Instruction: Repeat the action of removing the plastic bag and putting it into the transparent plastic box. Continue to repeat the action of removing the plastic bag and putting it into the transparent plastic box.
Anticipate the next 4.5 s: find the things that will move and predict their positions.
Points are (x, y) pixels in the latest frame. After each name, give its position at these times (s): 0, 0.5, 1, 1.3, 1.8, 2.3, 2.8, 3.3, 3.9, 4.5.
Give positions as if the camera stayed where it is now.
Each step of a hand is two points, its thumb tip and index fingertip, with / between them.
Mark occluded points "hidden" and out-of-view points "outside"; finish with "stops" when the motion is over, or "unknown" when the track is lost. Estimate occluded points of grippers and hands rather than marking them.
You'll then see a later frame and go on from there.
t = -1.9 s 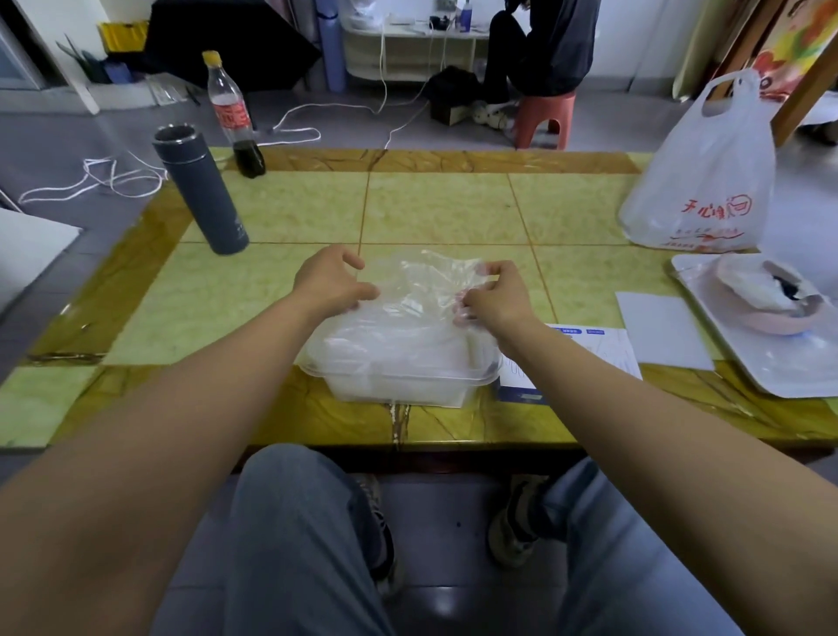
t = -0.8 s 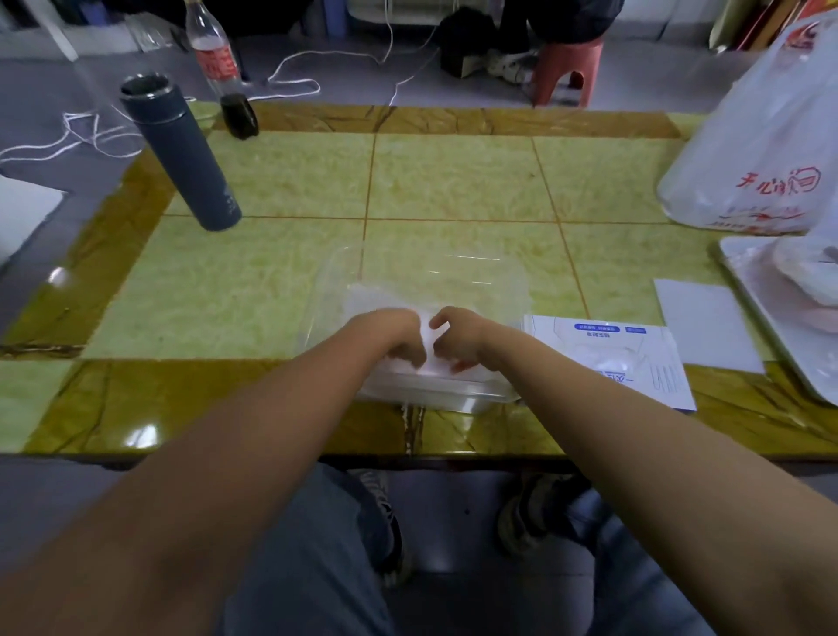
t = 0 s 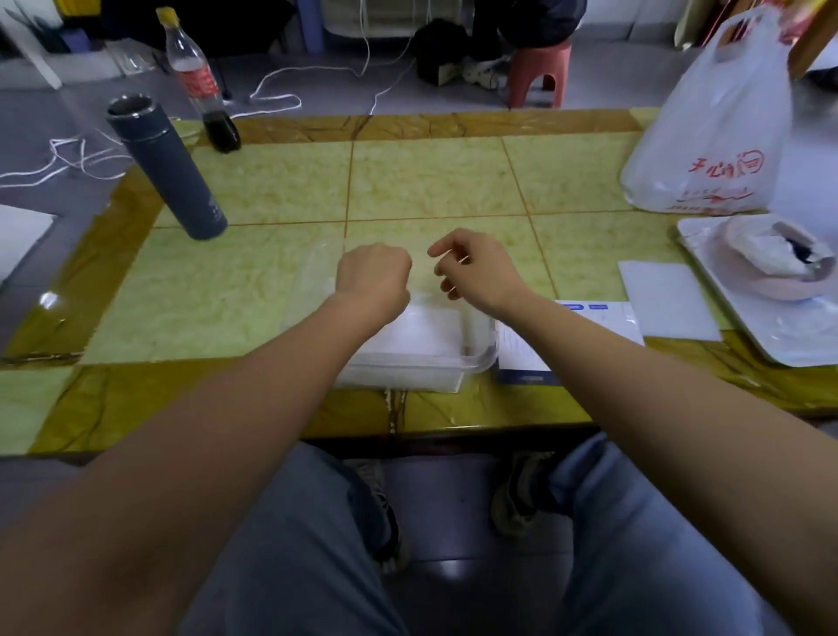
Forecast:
clear disposable plastic glove: hidden hidden (564, 326) (581, 318) (600, 312) (564, 330) (407, 313) (406, 293) (397, 299) (395, 320)
left hand: (394, 283)/(397, 280) (572, 358)/(536, 314) (574, 360)/(537, 307) (572, 360)/(535, 308) (557, 316)/(567, 335) (519, 291)/(526, 294) (388, 249)/(373, 259) (372, 264)/(363, 264) (337, 261)/(351, 254) (353, 283)/(362, 276)
right hand: (453, 263)/(435, 257) (576, 335)/(566, 324) (576, 308)/(571, 309) (610, 292)/(606, 308) (643, 299)/(606, 318) (634, 281)/(575, 297) (475, 288)/(479, 273) (461, 286)/(467, 268) (447, 293)/(453, 269) (405, 288)/(400, 292)

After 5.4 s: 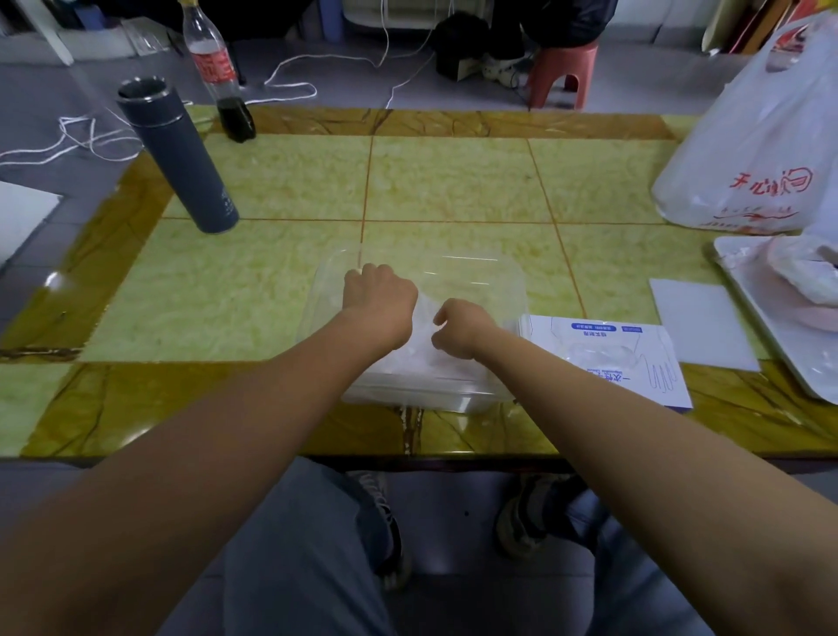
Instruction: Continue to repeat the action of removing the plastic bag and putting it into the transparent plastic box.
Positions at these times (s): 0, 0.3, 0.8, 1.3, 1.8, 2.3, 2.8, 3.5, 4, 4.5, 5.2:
clear disposable plastic glove: hidden hidden hidden hidden hidden (604, 353) (634, 343) (633, 335) (680, 322) (678, 325) (440, 310)
left hand: (386, 309)/(396, 301) (421, 339)/(412, 337) (391, 376)/(367, 310) (481, 270)/(479, 282) (612, 384)/(562, 326) (607, 386)/(562, 324) (601, 388)/(561, 324) (597, 386)/(559, 320) (611, 381)/(544, 327) (698, 315)/(674, 351) (421, 275)/(426, 285)
right hand: (444, 334)/(444, 326) (440, 357)/(434, 342) (454, 368)/(453, 316) (530, 275)/(508, 267) (608, 351)/(600, 356) (598, 353)/(605, 356) (669, 327)/(672, 333) (646, 324)/(684, 356) (749, 320)/(713, 326) (713, 327)/(672, 322) (612, 225)/(603, 233)

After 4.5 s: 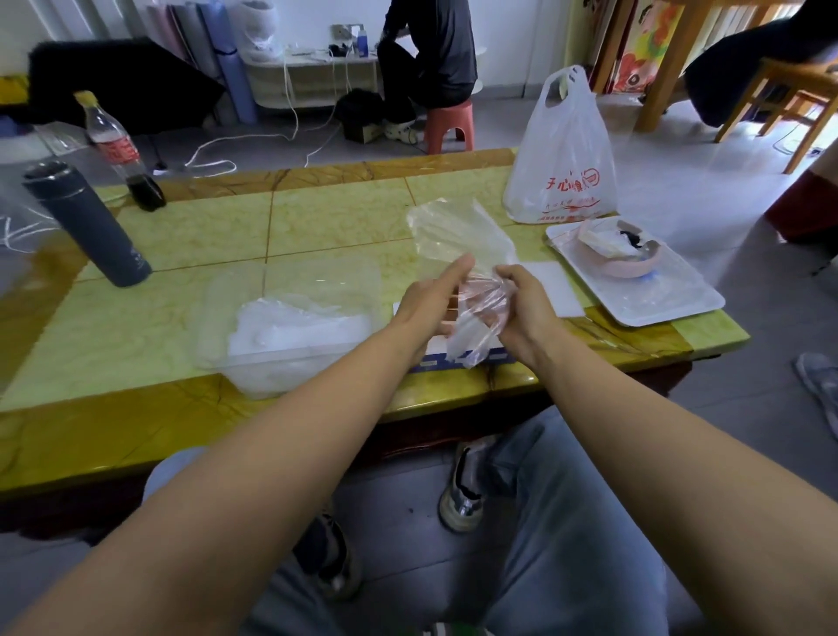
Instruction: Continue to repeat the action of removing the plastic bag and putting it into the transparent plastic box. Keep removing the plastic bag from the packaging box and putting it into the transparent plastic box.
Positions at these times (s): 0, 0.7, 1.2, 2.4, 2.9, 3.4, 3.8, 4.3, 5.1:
clear disposable plastic glove: (469, 273) (295, 289) (291, 306) (297, 302) (306, 329) (307, 345) (314, 342) (313, 342) hidden
clear disposable plastic glove: hidden hidden (451, 294) (451, 294) (451, 294) (451, 294) (451, 294) (451, 294) (459, 310)
left hand: (469, 260)/(471, 292) (275, 265)/(280, 272) (253, 289)/(249, 302) (260, 274)/(268, 280) (281, 325)/(261, 315) (316, 316)/(313, 326) (302, 370)/(283, 335) (308, 367)/(268, 320) (445, 343)/(428, 310)
right hand: (491, 270)/(472, 274) (395, 208)/(396, 216) (319, 274)/(327, 255) (329, 292)/(335, 273) (305, 313)/(299, 307) (329, 341)/(326, 334) (345, 359)/(351, 365) (345, 357)/(341, 308) (462, 322)/(460, 296)

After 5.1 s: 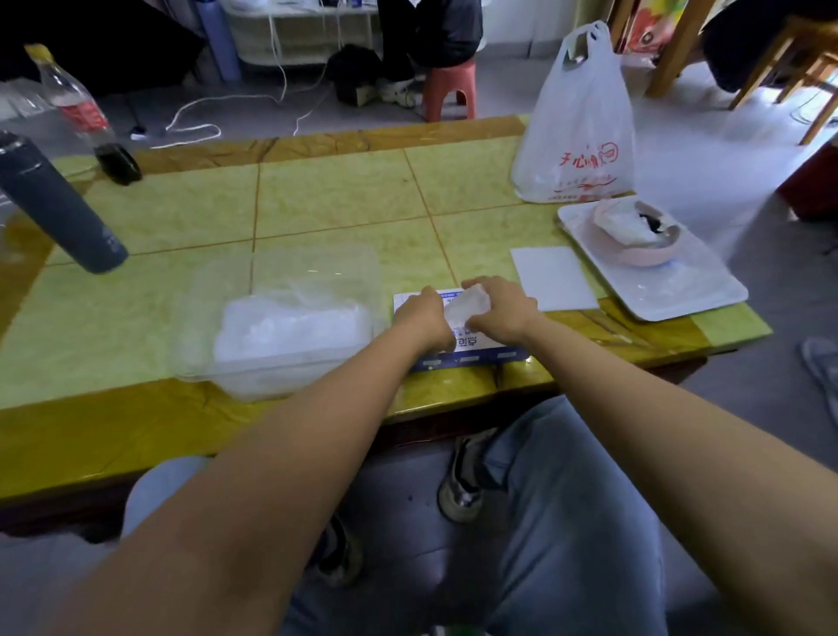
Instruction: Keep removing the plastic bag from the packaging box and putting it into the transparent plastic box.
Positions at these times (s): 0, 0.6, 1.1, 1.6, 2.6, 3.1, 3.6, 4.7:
clear disposable plastic glove: (466, 307) (514, 286) (489, 291) (337, 357) (279, 306) (302, 319) (306, 333) hidden
left hand: (450, 342)/(431, 305) (451, 352)/(417, 314) (460, 277)/(457, 291) (301, 321)/(312, 326) (202, 261)/(175, 235) (300, 345)/(288, 305) (301, 348)/(296, 331) (277, 298)/(280, 309)
right hand: (469, 320)/(466, 289) (519, 258)/(505, 268) (509, 261)/(494, 262) (408, 237)/(405, 250) (348, 268)/(343, 274) (335, 286)/(347, 272) (330, 346)/(336, 353) (319, 277)/(321, 286)

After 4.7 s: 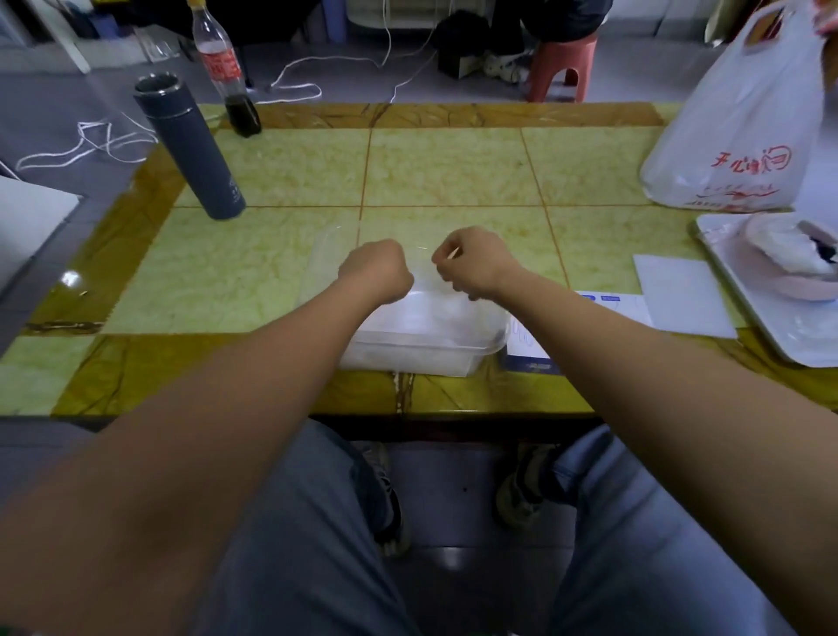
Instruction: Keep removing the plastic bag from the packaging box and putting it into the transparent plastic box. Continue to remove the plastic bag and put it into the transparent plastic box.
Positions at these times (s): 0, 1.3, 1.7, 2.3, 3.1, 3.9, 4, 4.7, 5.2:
clear disposable plastic glove: hidden hidden (561, 326) (575, 314) (597, 312) (453, 271) (445, 283) (378, 292) (403, 293)
left hand: (394, 273)/(393, 284) (581, 347)/(536, 290) (580, 351)/(537, 292) (574, 356)/(538, 294) (605, 291)/(582, 307) (460, 222)/(448, 223) (451, 218)/(435, 227) (385, 216)/(393, 221) (362, 253)/(353, 243)
right hand: (444, 258)/(441, 267) (573, 319)/(590, 311) (589, 317)/(586, 323) (586, 305)/(587, 323) (628, 294)/(603, 291) (474, 256)/(493, 234) (465, 274)/(473, 247) (421, 249)/(450, 228) (459, 252)/(456, 256)

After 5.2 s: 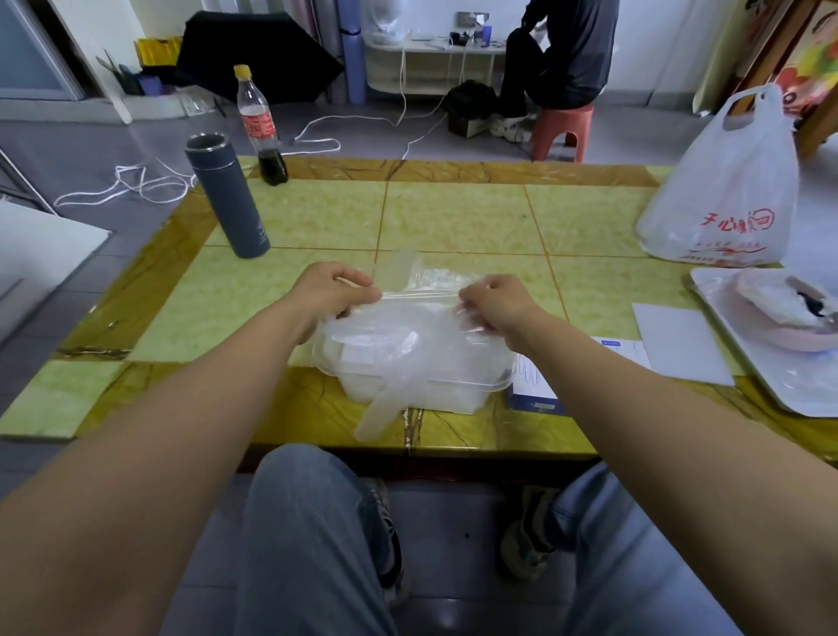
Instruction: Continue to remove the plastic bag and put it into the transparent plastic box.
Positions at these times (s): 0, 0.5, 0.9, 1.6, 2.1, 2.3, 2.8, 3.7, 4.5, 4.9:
clear disposable plastic glove: (416, 330) (422, 320) (431, 342) (424, 352) hidden hidden hidden hidden hidden hidden
clear disposable plastic glove: hidden hidden hidden hidden hidden hidden hidden (595, 358) (607, 354) (577, 379)
left hand: (381, 293)/(373, 284) (390, 276)/(394, 267) (418, 364)/(410, 318) (411, 378)/(392, 339) (438, 294)/(433, 301) (532, 299)/(529, 300) (586, 391)/(551, 338) (582, 395)/(547, 338) (594, 326)/(579, 333) (597, 345)/(557, 322)
right hand: (469, 295)/(467, 298) (475, 292)/(470, 297) (456, 279)/(467, 255) (440, 376)/(450, 369) (469, 291)/(466, 301) (556, 302)/(549, 310) (595, 364)/(589, 358) (617, 348)/(619, 365) (626, 378)/(613, 385) (624, 330)/(602, 339)

